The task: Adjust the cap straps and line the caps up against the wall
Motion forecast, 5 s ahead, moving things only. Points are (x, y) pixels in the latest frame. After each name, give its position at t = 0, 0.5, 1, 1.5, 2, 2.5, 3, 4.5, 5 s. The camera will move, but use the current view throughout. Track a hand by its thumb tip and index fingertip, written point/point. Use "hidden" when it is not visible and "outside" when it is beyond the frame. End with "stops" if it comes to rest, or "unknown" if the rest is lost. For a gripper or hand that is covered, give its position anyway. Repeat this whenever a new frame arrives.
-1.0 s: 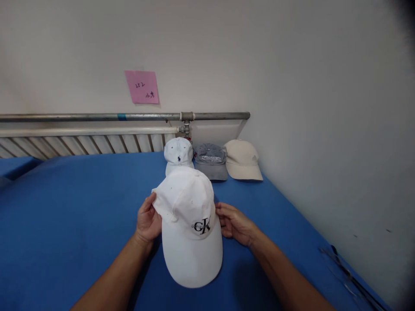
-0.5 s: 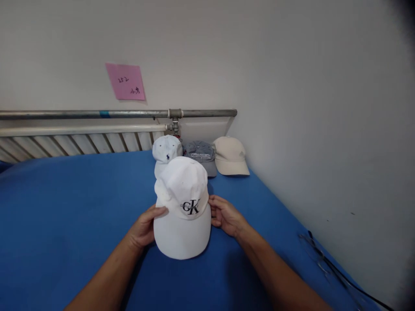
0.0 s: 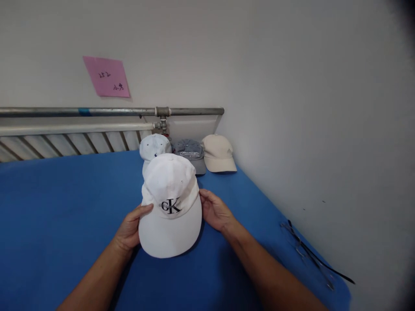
white CK cap: (170, 205) (173, 210) (176, 216) (176, 217) (175, 216) (175, 218) (176, 218) (184, 176) (114, 160)
left hand: (153, 207)/(164, 195) (156, 202)/(168, 200) (159, 207)/(172, 202) (160, 209)/(171, 204) (158, 208)/(171, 202) (160, 207)/(173, 204) (159, 207)/(170, 201) (164, 204)/(166, 197) (110, 186)/(104, 182)
right hand: (198, 191)/(199, 194) (198, 192)/(186, 194) (207, 184)/(196, 182) (218, 176)/(201, 180) (215, 179)/(199, 179) (217, 178)/(195, 179) (218, 177)/(195, 179) (205, 185)/(203, 181) (199, 191)/(193, 191)

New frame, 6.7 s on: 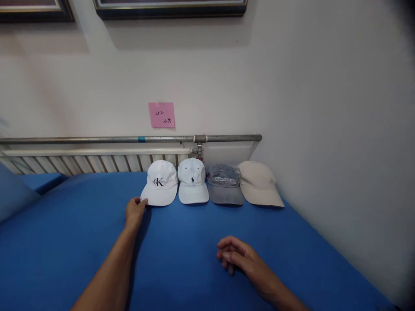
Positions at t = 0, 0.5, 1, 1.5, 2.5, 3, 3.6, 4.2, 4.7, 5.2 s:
dark navy cap: hidden hidden hidden hidden outside (79, 226) (204, 277) (224, 274) (220, 261) (219, 261)
left hand: (146, 197)/(142, 197) (158, 201)/(150, 195) (160, 202)/(151, 194) (157, 198)/(151, 190) outside (36, 257)/(32, 249) (167, 224)/(172, 223) outside outside (202, 290)/(204, 300)
right hand: (222, 252)/(218, 248) (219, 254)/(217, 254) (217, 256)/(216, 256) (219, 245)/(218, 246) (221, 255)/(218, 250) (227, 255)/(225, 250) (233, 259)/(228, 244) (249, 247)/(252, 237) (234, 287)/(218, 281) (245, 262)/(239, 253)

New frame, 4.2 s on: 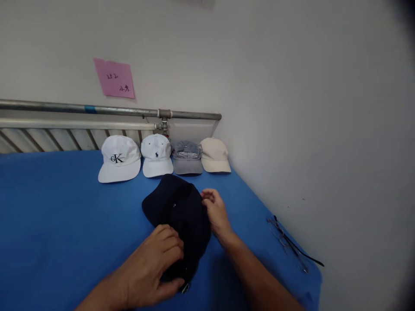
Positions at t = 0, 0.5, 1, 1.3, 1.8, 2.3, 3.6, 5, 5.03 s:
dark navy cap: (180, 220) (178, 214) (175, 212) (171, 214) (171, 211) (171, 213) (170, 214) stops
left hand: (180, 278)/(184, 268) (173, 257)/(188, 250) (160, 233)/(162, 240) (160, 230)/(161, 234) (161, 232)/(165, 233) (158, 230)/(160, 235) (157, 227)/(157, 229) (157, 231)/(155, 235) (157, 232)/(155, 235)
right hand: (201, 200)/(204, 193) (188, 228)/(176, 227) (196, 209)/(192, 204) (190, 213)/(186, 208) (170, 239)/(170, 233) (171, 230)/(171, 227) (172, 230)/(174, 226) (170, 231)/(169, 229) (170, 231)/(169, 229)

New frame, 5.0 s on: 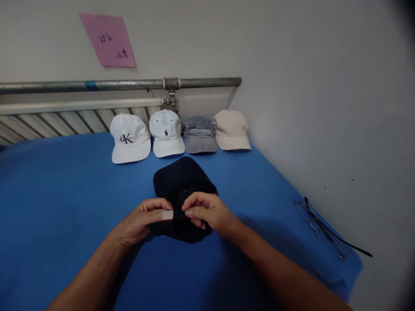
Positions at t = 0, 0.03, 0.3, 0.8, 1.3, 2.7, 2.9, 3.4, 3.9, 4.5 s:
left hand: (171, 212)/(169, 215) (171, 212)/(169, 214) (173, 213)/(171, 215) (171, 214)/(169, 216) (172, 213)/(172, 215) (173, 212)/(172, 215) (177, 213)/(174, 217) (178, 214)/(174, 219) (178, 218)/(174, 220) (177, 218)/(173, 220)
right hand: (185, 212)/(184, 210) (184, 212)/(184, 210) (185, 213)/(183, 211) (185, 211)/(184, 209) (184, 214)/(183, 211) (182, 214)/(182, 211) (181, 214)/(181, 211) (184, 217)/(184, 211) (187, 220)/(184, 214) (196, 209)/(191, 205)

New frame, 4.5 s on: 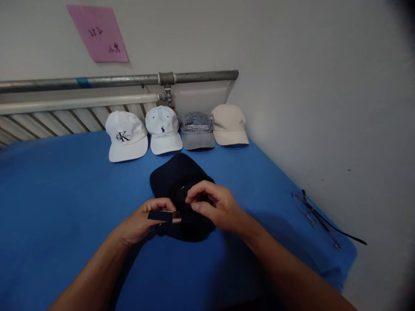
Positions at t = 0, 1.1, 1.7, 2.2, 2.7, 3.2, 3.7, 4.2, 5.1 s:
left hand: (175, 214)/(172, 216) (166, 223)/(166, 222) (167, 212)/(165, 213) (170, 204)/(169, 215) (171, 211)/(171, 218) (180, 225)/(178, 213) (164, 230)/(175, 221) (173, 224)/(172, 228) (176, 228)/(174, 228)
right hand: (193, 204)/(189, 201) (210, 210)/(200, 216) (205, 194)/(202, 195) (188, 220)/(179, 209) (190, 213)/(183, 217) (189, 212)/(185, 211) (188, 216)/(187, 218) (182, 228)/(176, 220) (177, 225)/(183, 228)

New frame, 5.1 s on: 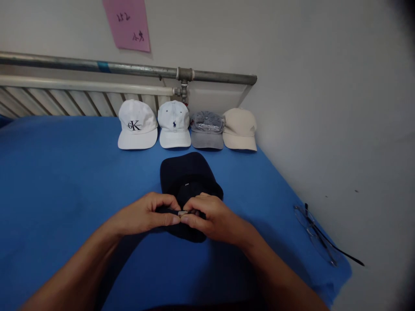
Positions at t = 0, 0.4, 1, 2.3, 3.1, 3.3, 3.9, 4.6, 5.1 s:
left hand: (181, 220)/(178, 221) (174, 208)/(172, 212) (170, 220)/(181, 207) (173, 219)/(176, 218) (174, 198)/(179, 192) (175, 200)/(177, 189) (177, 199)/(175, 189) (179, 204)/(178, 193) (180, 207)/(180, 195)
right hand: (181, 218)/(186, 222) (191, 216)/(185, 209) (213, 204)/(205, 204) (183, 209)/(180, 205) (191, 195)/(190, 196) (189, 194)/(188, 197) (186, 197)/(184, 200) (188, 206)/(193, 211) (181, 209)/(190, 211)

